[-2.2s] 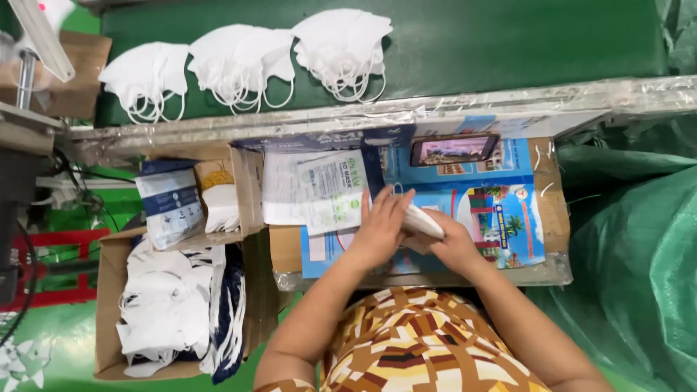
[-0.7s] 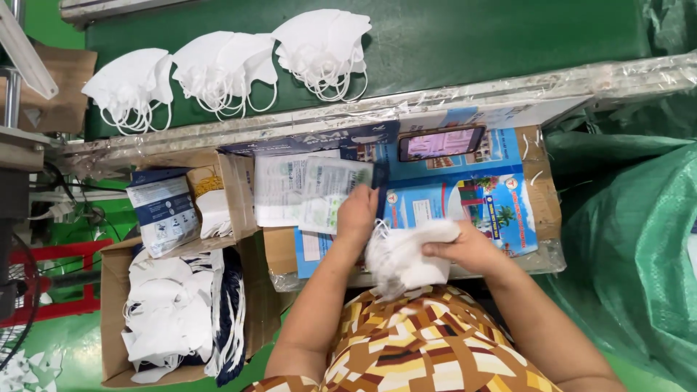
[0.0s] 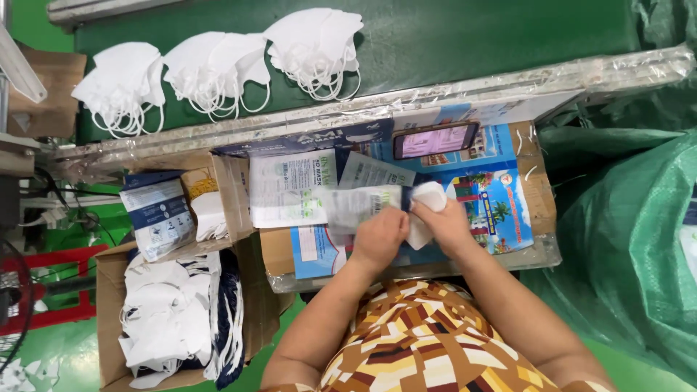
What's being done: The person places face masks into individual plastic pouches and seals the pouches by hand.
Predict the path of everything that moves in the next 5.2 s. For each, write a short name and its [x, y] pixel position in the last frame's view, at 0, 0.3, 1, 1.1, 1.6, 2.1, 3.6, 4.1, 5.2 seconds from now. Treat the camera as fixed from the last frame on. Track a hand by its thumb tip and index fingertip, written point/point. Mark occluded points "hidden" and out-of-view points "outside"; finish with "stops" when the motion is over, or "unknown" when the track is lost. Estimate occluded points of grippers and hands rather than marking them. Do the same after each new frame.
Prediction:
stack of white face masks: [426, 210] [405, 215] hidden hidden hidden hidden hidden hidden hidden
stack of white face masks: [314, 45] [314, 45] [314, 45] [314, 45] [314, 45] [314, 45] [411, 209] [421, 243] [412, 221]
white and navy plastic pouch: [365, 206] [391, 233] [409, 244] [407, 241] [645, 146] hidden hidden hidden hidden
white and navy plastic pouch: [381, 176] [381, 176] [381, 176] [381, 176] [381, 176] [306, 184] [301, 194] [301, 194] [362, 196]
left hand: [408, 221]/[403, 219] [387, 195]/[378, 180] [406, 229]/[401, 223] [406, 226]/[398, 221] [385, 198]/[366, 179] [287, 190]/[276, 179] [394, 233]/[392, 180] [349, 207]/[349, 183] [376, 218]/[370, 218]
right hand: [417, 205]/[417, 201] [407, 234]/[401, 225] [412, 232]/[408, 226] [414, 228]/[409, 223] [567, 205]/[560, 196] [492, 201]/[488, 193] [411, 222]/[413, 196] [435, 251]/[419, 238] [399, 213]/[406, 206]

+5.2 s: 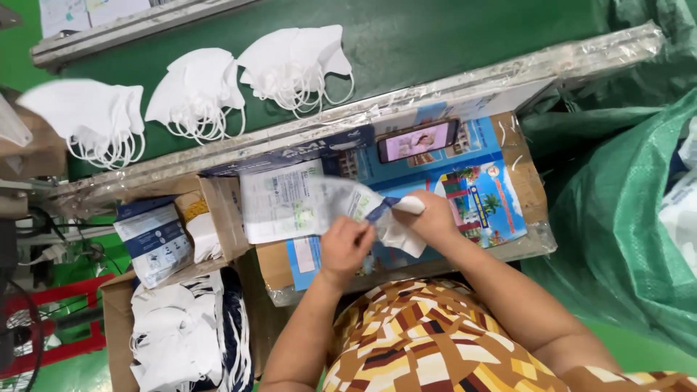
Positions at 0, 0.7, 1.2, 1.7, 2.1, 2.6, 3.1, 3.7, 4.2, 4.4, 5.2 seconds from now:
stack of white face masks: [294, 63] [294, 63] [294, 63] [294, 63] [294, 63] [419, 12] [390, 218] [404, 216] [415, 243] [470, 246] [403, 225]
white and navy plastic pouch: [351, 204] [381, 250] [387, 250] [386, 234] hidden hidden hidden hidden hidden hidden hidden
left hand: [369, 223]/[362, 223] [375, 219]/[371, 216] [385, 227]/[380, 221] [363, 210]/[364, 204] [415, 70]/[378, 29] [393, 46]/[397, 22] [368, 233]/[365, 202] [383, 224]/[397, 192] [341, 201]/[337, 177] [338, 199]/[328, 185] [351, 191]/[344, 193]
right hand: [393, 216]/[399, 208] [397, 253]/[387, 245] [396, 244]/[389, 222] [421, 236]/[417, 233] [502, 213]/[522, 186] [466, 214]/[461, 202] [407, 223]/[407, 206] [399, 238]/[402, 203] [438, 261]/[428, 250] [444, 220]/[440, 225] [414, 241]/[407, 225]

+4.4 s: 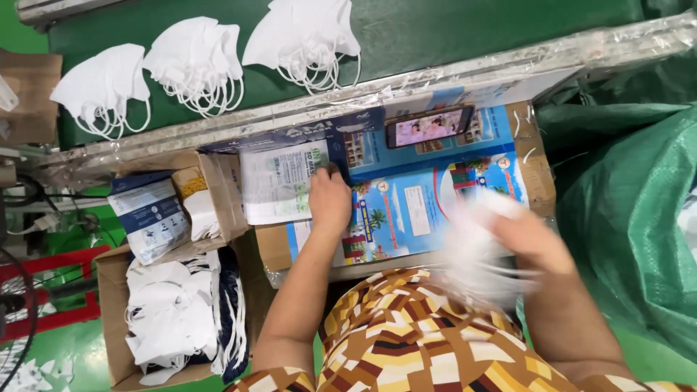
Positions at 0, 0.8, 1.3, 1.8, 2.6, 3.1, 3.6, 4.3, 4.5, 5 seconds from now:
stack of white face masks: [485, 242] [415, 216] [405, 196] [401, 211] hidden hidden hidden hidden hidden hidden
stack of white face masks: [302, 36] [302, 36] [302, 36] [302, 36] [302, 36] [302, 36] outside [420, 203] [418, 215] [419, 204]
white and navy plastic pouch: [292, 181] [315, 182] [345, 194] [399, 234] [426, 235] [431, 198] hidden hidden hidden hidden
left hand: [345, 185]/[337, 170] [360, 177]/[352, 179] [385, 204]/[381, 205] [372, 191]/[370, 191] [381, 198]/[380, 195] [372, 174]/[370, 159] [440, 22]/outside [365, 229]/[345, 175] [387, 235]/[402, 186] [372, 229]/[375, 174]
right hand: [454, 213]/[450, 216] [422, 232]/[416, 215] [397, 199]/[398, 191] [409, 235]/[400, 225] [420, 221]/[414, 215] [467, 217]/[455, 211] [481, 203]/[472, 188] [428, 220]/[426, 202] [417, 231]/[422, 189] [432, 216]/[430, 201]

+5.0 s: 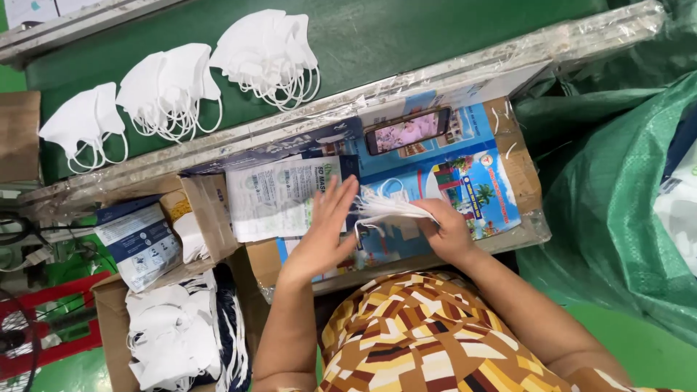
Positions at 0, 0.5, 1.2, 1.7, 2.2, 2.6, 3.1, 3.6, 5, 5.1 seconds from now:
stack of white face masks: [394, 211] [403, 218] [409, 227] [445, 231] [408, 207] [362, 224] [364, 225] [405, 204] hidden hidden
white and navy plastic pouch: [302, 196] [302, 196] [302, 196] [302, 196] [301, 199] [331, 183] [303, 197] [351, 193] [395, 224] [396, 188]
left hand: [357, 237]/[354, 182] [392, 237]/[403, 200] [391, 236]/[402, 202] [355, 201]/[343, 185] [344, 189]/[336, 186] [361, 206]/[352, 205] [365, 213]/[357, 207] [384, 212]/[378, 214] [355, 204]/[353, 196] [334, 174]/[332, 159]
right hand: [416, 218]/[413, 203] [402, 231]/[409, 189] [400, 229]/[398, 212] [452, 221]/[446, 220] [419, 217]/[417, 192] [376, 223]/[382, 205] [374, 220]/[382, 204] [398, 201]/[401, 191] [421, 225]/[415, 219] [454, 202]/[448, 197]

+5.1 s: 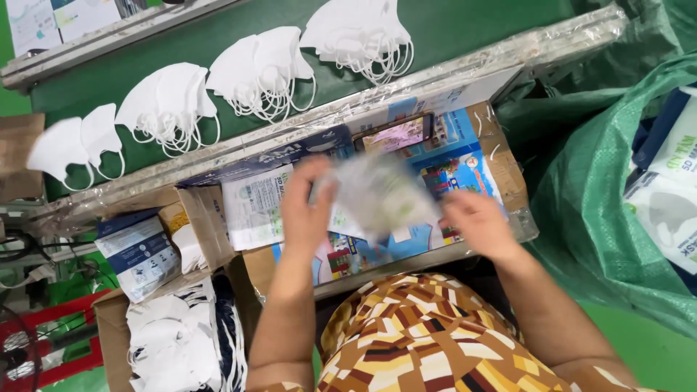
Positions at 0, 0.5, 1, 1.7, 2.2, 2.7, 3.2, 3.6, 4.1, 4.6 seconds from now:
stack of white face masks: [356, 33] [360, 16] [410, 195] [417, 214] [453, 214] [400, 227] [411, 216] [406, 227] hidden hidden
white and navy plastic pouch: [357, 191] [357, 191] [357, 191] [357, 191] [351, 192] [362, 194] [368, 218] [380, 241] [379, 250] [411, 160]
left hand: [331, 184]/[329, 170] [382, 41]/[363, 9] [383, 202]/[384, 175] [409, 234]/[409, 189] [391, 218]/[386, 192] [393, 209]/[382, 211] [393, 213]/[386, 218] [385, 205]/[384, 205] [396, 223]/[394, 219] [327, 152]/[321, 139]
right hand: [450, 208]/[443, 204] [451, 208]/[442, 195] [425, 206]/[422, 188] [402, 230]/[411, 195] [458, 199]/[457, 192] [411, 230]/[411, 214] [408, 229]/[400, 221] [412, 248]/[403, 242] [409, 229]/[400, 206] [482, 196]/[474, 196]

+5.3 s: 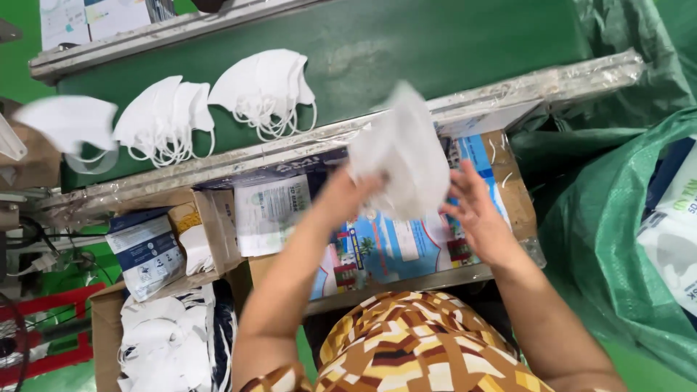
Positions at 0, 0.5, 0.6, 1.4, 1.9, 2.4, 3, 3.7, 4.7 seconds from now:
stack of white face masks: [401, 155] [401, 225] [405, 229] [408, 218] [389, 234] [398, 239] hidden hidden hidden
stack of white face masks: [262, 87] [262, 87] [262, 87] [262, 87] [262, 87] [262, 87] [262, 87] [262, 87] [388, 222]
white and navy plastic pouch: [281, 212] [281, 212] [281, 212] [281, 212] [337, 208] [357, 248] [365, 259] [369, 248] hidden
left hand: [379, 182]/[384, 170] [391, 251]/[395, 195] [391, 245]/[397, 194] [324, 202]/[319, 193] [368, 234]/[361, 231] [374, 227]/[373, 219] [391, 236]/[392, 232] [356, 222]/[355, 219] [376, 241]/[381, 218]
right hand: [460, 203]/[464, 166] [407, 240]/[405, 209] [399, 245]/[402, 214] [421, 232]/[420, 209] [393, 235]/[393, 225] [392, 259]/[388, 248] [402, 264]/[398, 258] [415, 247]/[416, 248] [412, 238]/[409, 192]

